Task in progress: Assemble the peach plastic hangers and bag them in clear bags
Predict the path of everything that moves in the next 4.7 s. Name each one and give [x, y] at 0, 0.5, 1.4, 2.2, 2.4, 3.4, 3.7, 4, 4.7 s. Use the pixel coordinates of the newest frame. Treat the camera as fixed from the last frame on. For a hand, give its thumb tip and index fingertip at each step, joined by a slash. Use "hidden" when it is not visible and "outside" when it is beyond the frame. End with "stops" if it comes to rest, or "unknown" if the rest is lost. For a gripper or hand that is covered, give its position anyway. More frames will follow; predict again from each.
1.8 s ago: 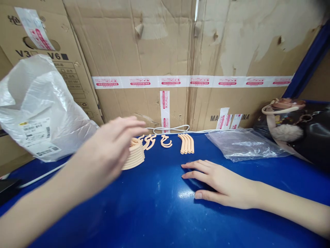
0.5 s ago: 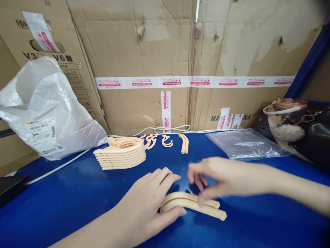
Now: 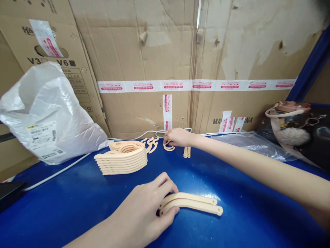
peach curved hanger arm: [190, 196] [187, 199] [188, 201] [185, 198] [183, 199] [184, 200] stops
peach hanger hook: [168, 147] [167, 146] [193, 182] stops
peach notched hanger end piece: [145, 143] [145, 143] [145, 143] hidden hidden [155, 147] [156, 146] [156, 143] [154, 144]
peach notched hanger end piece: hidden hidden hidden hidden hidden [157, 148] [158, 146] [158, 143] [153, 139]
left hand: [175, 207]/[178, 202] [177, 211]/[172, 195] [179, 223]/[173, 207] [177, 221]/[179, 194] [175, 222]/[178, 194] [174, 225]/[176, 203] [174, 223]/[176, 204] [175, 223]/[177, 203] [176, 220]/[177, 204]
right hand: [170, 142]/[164, 144] [170, 141]/[166, 142] [195, 171]/[190, 175] [142, 147]/[137, 147] [144, 150]/[141, 147] [155, 145]/[152, 141] [155, 142]/[154, 139] [160, 135]/[157, 136] [164, 142]/[164, 140]

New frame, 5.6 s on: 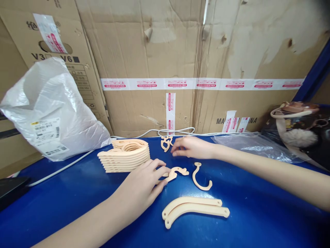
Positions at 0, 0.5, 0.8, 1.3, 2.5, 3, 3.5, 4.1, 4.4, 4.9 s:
peach curved hanger arm: [192, 200] [192, 200] [192, 200] [192, 200] [188, 181] stops
peach curved hanger arm: [196, 208] [196, 208] [196, 208] [196, 208] [188, 187] [192, 187] stops
peach hanger hook: [197, 181] [197, 181] [197, 181] [197, 181] [204, 166] [205, 170] [201, 170] stops
peach notched hanger end piece: [170, 176] [170, 176] [171, 179] [173, 178] [179, 170] stops
peach notched hanger end piece: [178, 169] [177, 170] [178, 171] [180, 172] [184, 165] stops
left hand: [166, 179]/[173, 176] [163, 177]/[172, 178] [165, 181]/[172, 182] [166, 181]/[177, 177] [160, 178]/[180, 170] [178, 191]/[179, 171] [179, 196]/[177, 170] [178, 195]/[179, 170] stops
right hand: [173, 153]/[171, 153] [160, 142]/[158, 138] [161, 136]/[160, 135] [174, 143]/[174, 144] [204, 191]/[202, 189] [211, 175]/[204, 162] [211, 170]/[203, 166] [213, 165]/[202, 161] [214, 168]/[201, 161] [214, 168]/[204, 164]

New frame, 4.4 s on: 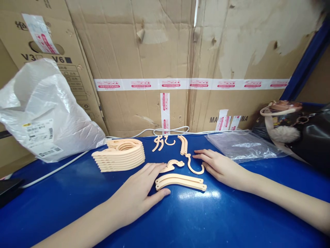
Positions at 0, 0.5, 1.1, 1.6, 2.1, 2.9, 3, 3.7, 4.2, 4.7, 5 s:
peach curved hanger arm: [179, 176] [179, 176] [179, 176] [184, 178] [186, 180] [163, 174] [168, 166] [172, 174] [174, 175] stops
peach curved hanger arm: [180, 182] [180, 182] [180, 182] [187, 184] [191, 189] [188, 181] stops
peach hanger hook: [191, 167] [191, 167] [191, 167] [195, 170] [189, 150] [187, 149] [187, 149] [188, 152] [186, 154] [188, 152] [189, 152]
left hand: [168, 189]/[169, 167] [168, 189]/[170, 168] [168, 190]/[173, 167] [174, 187]/[177, 185] [174, 190]/[173, 191] [171, 161]/[168, 179] [171, 167]/[164, 182] [173, 180]/[175, 177] [175, 180]/[178, 173] stops
right hand: [203, 164]/[192, 159] [203, 164]/[194, 161] [198, 159]/[191, 158] [193, 159]/[195, 161] [182, 164]/[185, 164] [183, 163]/[185, 166] [183, 163]/[185, 163] [184, 163]/[180, 150] [183, 166]/[177, 145] [183, 164]/[177, 142] [182, 167]/[177, 144]

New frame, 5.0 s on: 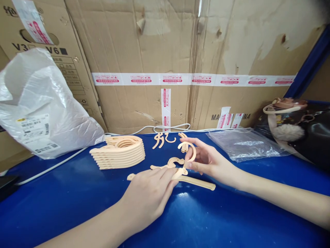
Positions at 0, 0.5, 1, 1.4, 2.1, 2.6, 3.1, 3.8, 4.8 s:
peach curved hanger arm: [175, 176] [167, 172] [146, 193] [148, 198] [151, 192] [154, 190] [127, 183] [197, 174] [186, 179]
peach curved hanger arm: [192, 180] [180, 179] [184, 170] [181, 175] [181, 173] [182, 178] [187, 153] [192, 158] [194, 150]
peach hanger hook: [192, 150] [176, 146] [167, 146] [173, 147] [173, 149] [175, 150] [178, 154] [196, 166] [190, 159]
peach notched hanger end piece: [159, 167] [159, 167] [159, 167] [159, 167] [159, 167] [159, 167] [159, 167] [170, 164] [170, 171]
left hand: [176, 180]/[181, 172] [177, 168]/[171, 175] [175, 165]/[173, 164] [178, 170]/[176, 170] [176, 167]/[174, 170] [177, 175]/[178, 181] [181, 189]/[181, 186] [167, 179]/[172, 169] [170, 174]/[167, 185]
right hand: [186, 165]/[180, 142] [182, 183]/[180, 178] [186, 175]/[189, 181] [183, 178]/[187, 181] [184, 177]/[183, 178] [185, 180]/[189, 187] [185, 172]/[182, 167] [208, 158]/[205, 163] [189, 181]/[192, 180]

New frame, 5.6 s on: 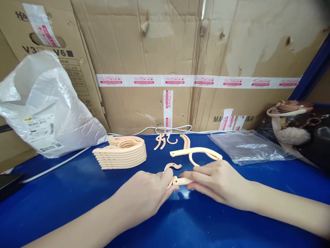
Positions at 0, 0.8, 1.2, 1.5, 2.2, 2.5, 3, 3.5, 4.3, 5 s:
peach curved hanger arm: [186, 181] [184, 186] [195, 180] [195, 191] [189, 196] [196, 208] [163, 211] [158, 196] [150, 176] [149, 176]
peach curved hanger arm: [196, 150] [193, 156] [188, 150] [188, 145] [189, 152] [186, 179] [189, 209] [177, 195] [186, 185] [182, 180]
peach hanger hook: [192, 160] [189, 164] [187, 157] [188, 152] [185, 161] [203, 191] [183, 196] [172, 186] hidden hidden
peach notched hanger end piece: [172, 181] [169, 191] [169, 189] [154, 161] [176, 191] [176, 188] [174, 182] [176, 169] [178, 161] [177, 160]
peach notched hanger end piece: [172, 166] [172, 166] [172, 166] [172, 166] [172, 166] [172, 166] [177, 156] [206, 160] [194, 169] [199, 172]
left hand: [175, 183]/[169, 183] [175, 192]/[169, 196] [171, 191]/[171, 195] [166, 202]/[173, 203] [174, 197]/[184, 193] [175, 204]/[191, 203] [163, 184]/[172, 201] [163, 174]/[165, 177] [188, 189]/[184, 191] [184, 183]/[185, 183]
right hand: [191, 186]/[184, 180] [190, 193]/[180, 186] [195, 155]/[192, 160] [199, 154]/[189, 153] [196, 163]/[193, 165] [191, 174]/[188, 173] [188, 155]/[189, 157] [201, 155]/[199, 162] [195, 169]/[202, 182] [193, 176]/[197, 187]

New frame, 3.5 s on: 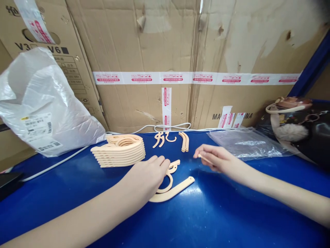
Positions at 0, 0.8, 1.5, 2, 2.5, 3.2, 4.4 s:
peach curved hanger arm: [155, 192] [148, 173] [147, 173] [147, 173] hidden hidden [183, 207]
peach curved hanger arm: [174, 192] [184, 182] [179, 177] [183, 178] [178, 193] [182, 205] [188, 179]
peach hanger hook: [170, 183] hidden hidden hidden [166, 180] [172, 169] [176, 182]
peach notched hanger end piece: [174, 166] [176, 158] [174, 157] [176, 159] [174, 158] [164, 153] [162, 192]
peach notched hanger end piece: [203, 157] [191, 166] [196, 169] [191, 173] [205, 182] [195, 193] [167, 177]
left hand: [161, 171]/[163, 174] [185, 185]/[181, 188] [181, 179]/[182, 180] [181, 182]/[188, 182] [167, 184]/[173, 185] [173, 173]/[176, 165] [170, 208]/[182, 170]
right hand: [198, 152]/[196, 159] [192, 166]/[199, 179] [190, 173]/[194, 183] [193, 178]/[198, 184] [204, 187]/[206, 192] [203, 212]/[193, 202] [192, 178]/[190, 173]

